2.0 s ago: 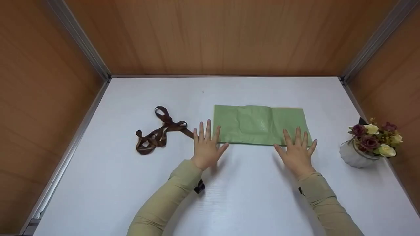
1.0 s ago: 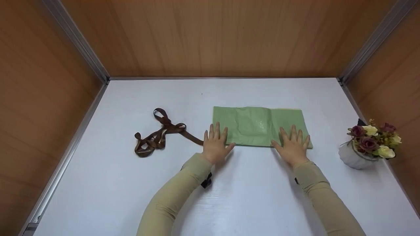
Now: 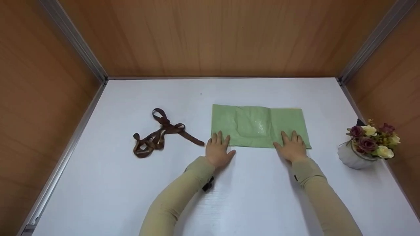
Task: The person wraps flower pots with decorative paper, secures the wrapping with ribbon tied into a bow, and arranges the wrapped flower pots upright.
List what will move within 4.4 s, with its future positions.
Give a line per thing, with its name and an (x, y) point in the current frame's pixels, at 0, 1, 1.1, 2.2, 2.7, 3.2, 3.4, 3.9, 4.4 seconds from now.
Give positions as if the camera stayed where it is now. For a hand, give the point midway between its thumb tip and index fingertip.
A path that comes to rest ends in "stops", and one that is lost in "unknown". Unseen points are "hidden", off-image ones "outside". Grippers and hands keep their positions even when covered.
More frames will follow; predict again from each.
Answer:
green and tan wrapping paper: (259, 127) (259, 129) (260, 130) (263, 141) (262, 141) (260, 144) (257, 146) stops

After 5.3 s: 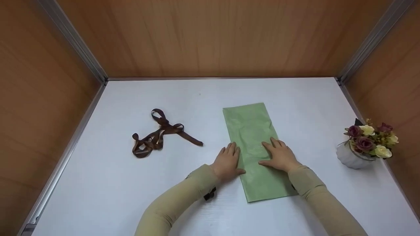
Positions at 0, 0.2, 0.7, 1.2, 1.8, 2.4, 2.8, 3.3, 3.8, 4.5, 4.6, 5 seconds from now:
green and tan wrapping paper: (258, 149) (262, 149) (271, 150) (278, 150) (279, 150) stops
left hand: (239, 159) (242, 160) (251, 162) (256, 167) (256, 167) unknown
right hand: (258, 152) (261, 153) (271, 154) (278, 154) (280, 151) (297, 150) (295, 150) (297, 147) (299, 148) (300, 145) (299, 143) (299, 139)

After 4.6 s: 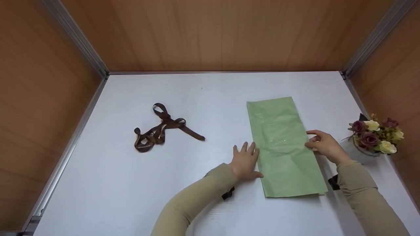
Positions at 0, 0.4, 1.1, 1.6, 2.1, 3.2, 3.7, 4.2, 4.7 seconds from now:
green and tan wrapping paper: (283, 145) (283, 144) (275, 144) (271, 147) (267, 149) (256, 146) (259, 148) stops
left hand: (258, 162) (260, 159) (268, 133) (267, 127) (255, 127) (217, 130) (209, 144) (207, 149) (225, 152)
right hand: (302, 138) (302, 134) (285, 129) (267, 130) (262, 131) (284, 151) (289, 152) stops

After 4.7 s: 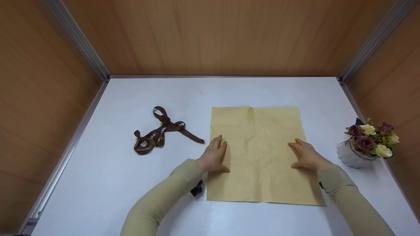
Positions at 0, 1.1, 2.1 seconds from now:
right hand: (286, 155) (286, 152) (333, 148)

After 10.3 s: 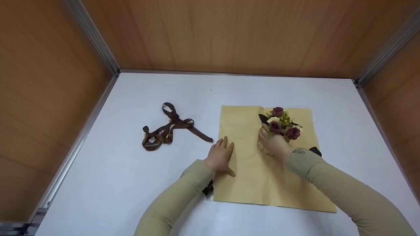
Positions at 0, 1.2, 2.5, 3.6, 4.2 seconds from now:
white flower pot with roses: (277, 132) (295, 130) (308, 141) stops
right hand: (261, 140) (278, 130) (293, 141) stops

